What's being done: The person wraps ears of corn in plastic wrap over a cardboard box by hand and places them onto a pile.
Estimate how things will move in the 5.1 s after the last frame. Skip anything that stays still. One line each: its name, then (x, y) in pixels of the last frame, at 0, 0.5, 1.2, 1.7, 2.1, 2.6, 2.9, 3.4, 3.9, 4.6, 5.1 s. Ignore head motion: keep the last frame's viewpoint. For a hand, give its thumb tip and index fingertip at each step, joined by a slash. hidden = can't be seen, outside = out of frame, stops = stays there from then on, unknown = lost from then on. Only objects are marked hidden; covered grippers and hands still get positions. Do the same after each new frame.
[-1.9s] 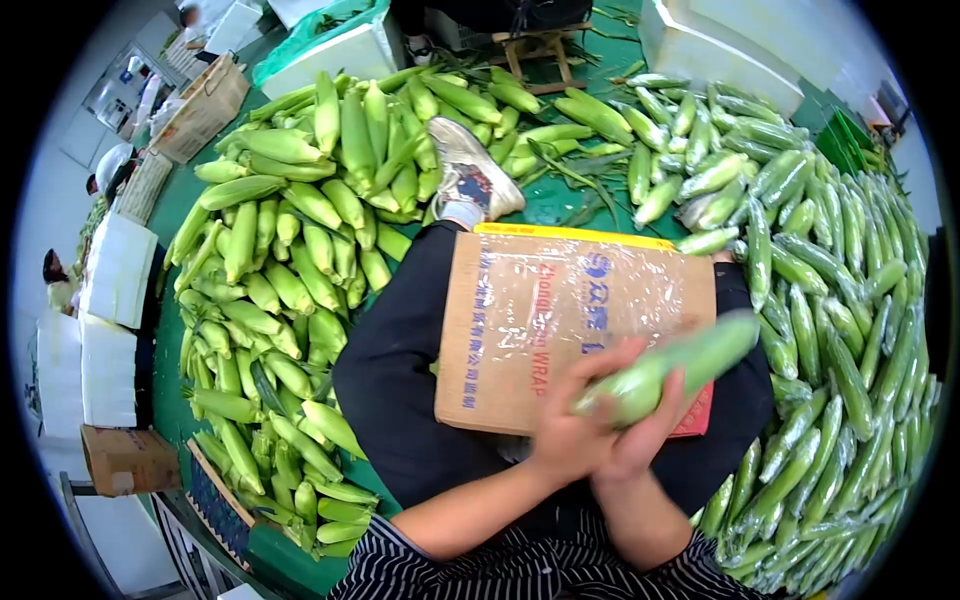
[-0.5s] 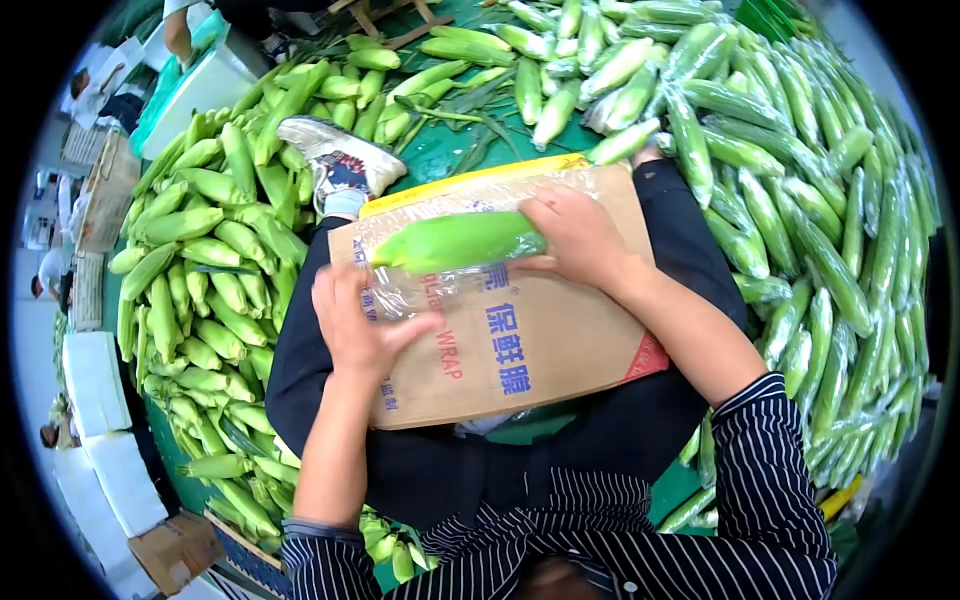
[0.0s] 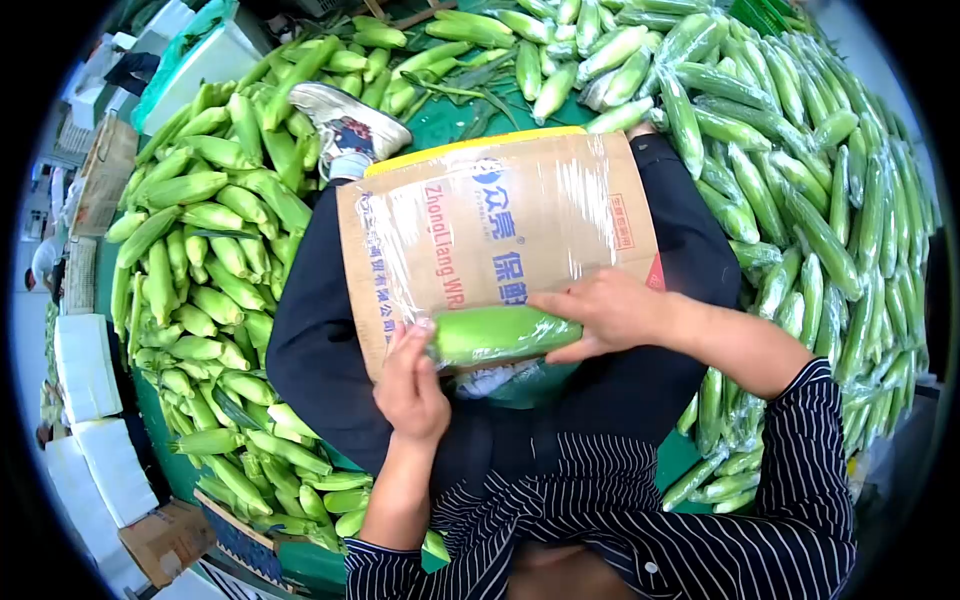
green ear of corn: (502, 333) (483, 169) (544, 464) (489, 381) (719, 26) hidden hidden hidden hidden hidden hidden
green ear of corn: hidden hidden hidden hidden hidden (462, 205) (505, 209) (485, 183) (505, 261) (456, 168) (536, 292)
clear plastic wrap sheet: (487, 240) (485, 175) (489, 216) (489, 216) (489, 216) (535, 222) (490, 194) (464, 226) (476, 217) (450, 173) (494, 227)
left hand: (426, 352)/(422, 331) (481, 199)/(488, 154) (506, 483)/(513, 449) (344, 380)/(367, 334) (291, 252)/(280, 242) (469, 218)/(467, 162) (538, 225)/(533, 185) (407, 275)/(401, 264) (368, 320)/(366, 309) (464, 193)/(472, 159) (497, 329)/(500, 280)
right hand: (554, 358)/(536, 299) (505, 198)/(516, 143) (504, 329)/(479, 268) (634, 320)/(592, 290) (715, 39)/(690, 42) (606, 258)/(601, 244) (590, 222)/(592, 195) (526, 227)/(538, 170) (564, 300)/(554, 239) (486, 204)/(493, 153) (480, 230)/(461, 182)

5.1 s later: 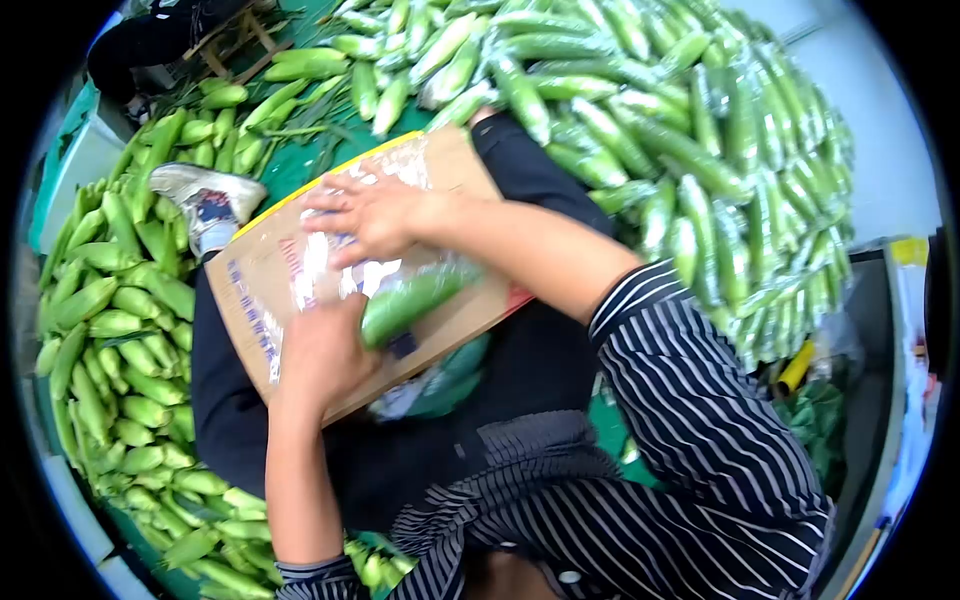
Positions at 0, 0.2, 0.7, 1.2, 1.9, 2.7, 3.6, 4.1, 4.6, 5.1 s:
green ear of corn: (402, 304) (469, 418) (350, 416) hidden hidden hidden hidden hidden hidden hidden
green ear of corn: hidden hidden hidden (165, 287) (366, 225) (366, 326) (411, 320) (421, 447) (574, 20) (542, 39)
clear plastic wrap sheet: (353, 255) (337, 242) (332, 250) (332, 250) (348, 206) (366, 240) (356, 274) (364, 240) stops
left hand: (377, 352)/(365, 305) (438, 472)/(436, 432) (284, 412)/(259, 379) (195, 287)/(179, 301) (357, 261)/(354, 203) (352, 339)/(321, 311) (385, 360)/(376, 326) (323, 467)/(339, 447) (192, 275)/(177, 269) (175, 283)/(157, 301)
right hand: (337, 263)/(309, 223) (344, 272)/(314, 231) (435, 455)/(406, 368) (502, 101)/(482, 92) (443, 202)/(439, 185) (411, 327)/(375, 280) (340, 258)/(308, 223) (481, 437)/(455, 400) (583, 26)/(555, 29) (507, 203)/(501, 178)

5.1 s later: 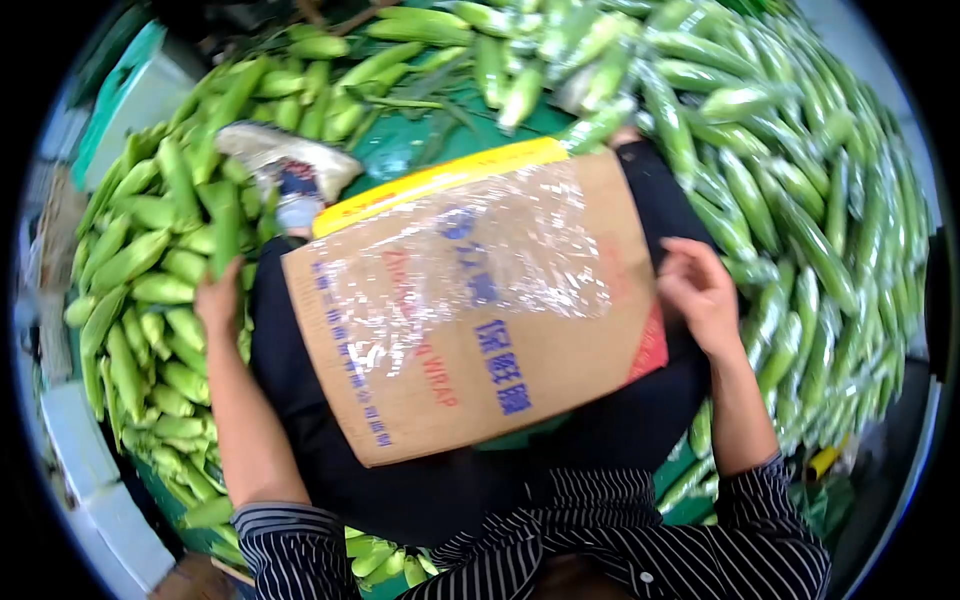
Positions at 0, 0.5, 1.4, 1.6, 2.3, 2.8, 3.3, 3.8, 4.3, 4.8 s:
green ear of corn: (225, 232) (519, 266) (474, 362) (419, 254) (543, 374) (522, 516) (734, 184) hidden hidden hidden
green ear of corn: hidden hidden hidden hidden hidden hidden hidden hidden (508, 261) (440, 244)
clear plastic wrap sheet: (465, 255) (486, 213) (465, 243) (458, 200) (459, 264) (471, 250) (471, 250) (471, 250) (516, 239) (421, 276)
left hand: (237, 258)/(213, 270) (488, 316)/(490, 241) (451, 350)/(424, 316) (390, 180)/(365, 150) (495, 421)/(493, 374) (472, 568)/(473, 518) (436, 377)/(402, 327) (134, 282)/(133, 249) (474, 308)/(468, 227) (400, 336)/(351, 291)
right hand: (662, 279)/(661, 246) (621, 261)/(618, 244) (507, 370)/(504, 312) (471, 294)/(467, 218) (463, 297)/(427, 239) (564, 526)/(553, 485) (774, 174)/(731, 135) (660, 262)/(656, 245) (607, 307)/(603, 288) (500, 271)/(487, 208)

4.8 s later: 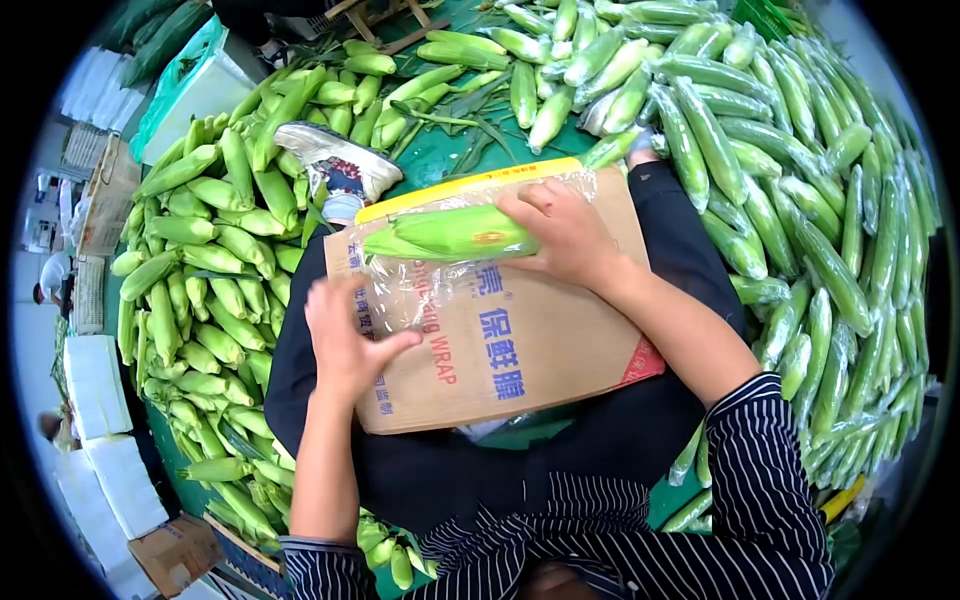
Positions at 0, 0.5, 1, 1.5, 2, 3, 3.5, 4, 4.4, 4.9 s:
green ear of corn: (453, 234) (489, 387) (455, 216) (534, 374) (508, 496) hidden hidden hidden hidden hidden
green ear of corn: hidden hidden hidden hidden hidden hidden (338, 205) (515, 263) (496, 260) (453, 241)
clear plastic wrap sheet: (442, 270) (483, 289) (458, 218) (472, 284) (481, 259) (481, 259) (481, 267) (502, 231) (490, 225) (445, 261)
left hand: (410, 306)/(373, 262) (438, 393)/(433, 370) (457, 238)/(471, 190) (497, 409)/(493, 369) (453, 535)/(450, 471) (199, 210)/(168, 245) (316, 258)/(302, 206) (470, 310)/(489, 236) (459, 306)/(465, 237) (407, 345)/(370, 304)
right hand: (505, 263)/(494, 205) (527, 409)/(512, 352) (497, 247)/(492, 187) (464, 278)/(440, 232) (548, 514)/(542, 472) (682, 254)/(683, 239) (591, 312)/(584, 288) (596, 216)/(590, 207) (589, 179)/(583, 180) (506, 268)/(504, 214)

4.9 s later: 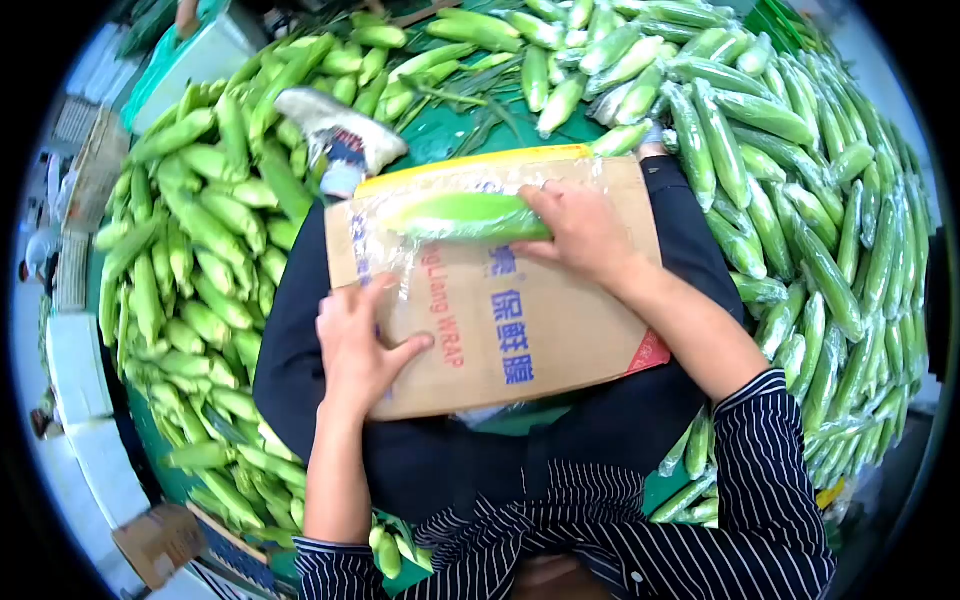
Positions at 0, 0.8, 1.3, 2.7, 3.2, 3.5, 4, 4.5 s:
green ear of corn: (468, 217) (465, 244) (506, 279) (808, 96) hidden hidden hidden hidden
green ear of corn: hidden hidden hidden (276, 183) (372, 158) (533, 255) (472, 228) (490, 249)
clear plastic wrap sheet: (450, 240) (486, 193) (457, 215) (488, 242) (479, 254) (489, 220) (459, 258) (482, 256)
left hand: (414, 326)/(378, 280) (447, 179)/(434, 152) (473, 291)/(484, 250) (280, 203)/(266, 207) (359, 209)/(335, 154) (490, 294)/(500, 224) (374, 305)/(369, 294) (374, 330)/(373, 320)
right hand: (521, 249)/(524, 194) (502, 282)/(517, 212) (498, 268)/(511, 232) (782, 116)/(753, 109) (603, 309)/(595, 279) (622, 264)/(625, 241) (534, 260)/(540, 204) (548, 293)/(556, 236)

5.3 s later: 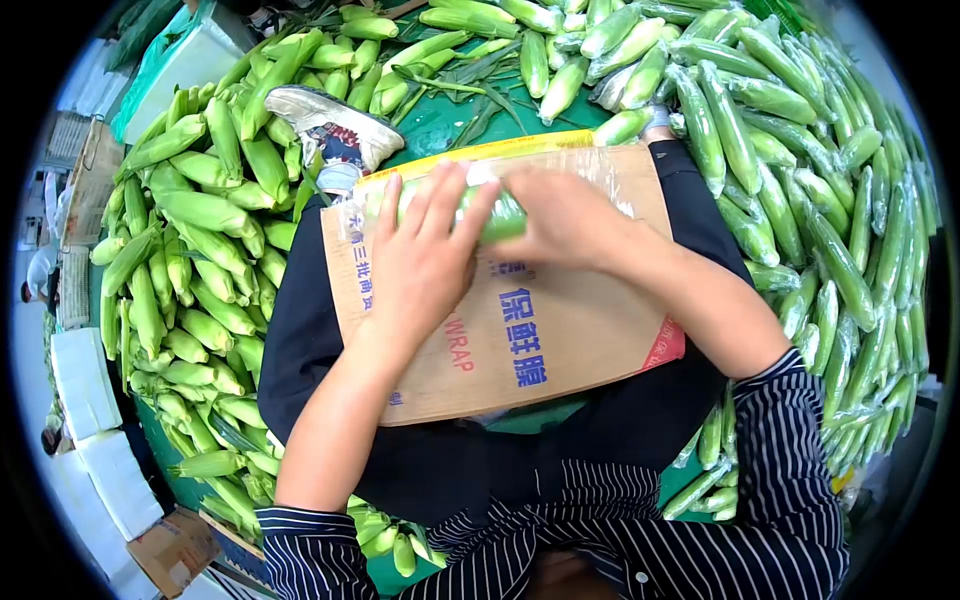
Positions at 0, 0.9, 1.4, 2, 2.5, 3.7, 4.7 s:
green ear of corn: (465, 210) (506, 481) (827, 110) (732, 225) stops
green ear of corn: hidden hidden (252, 212) (542, 215) (467, 211) (545, 268) (663, 215)
clear plastic wrap sheet: (480, 195) (495, 220) (495, 220) (515, 196) (449, 232) (482, 212) (478, 258)
left hand: (476, 226)/(490, 184) (397, 461)/(420, 441) (278, 209)/(268, 215) (499, 252)/(498, 186) (405, 308)/(387, 265) (493, 314)/(490, 270) (457, 328)/(440, 281)
right hand: (497, 252)/(517, 197) (576, 484)/(569, 444) (820, 123)/(795, 110) (637, 259)/(635, 243) (527, 239)/(533, 179) (483, 223)/(466, 185) (673, 224)/(669, 181)

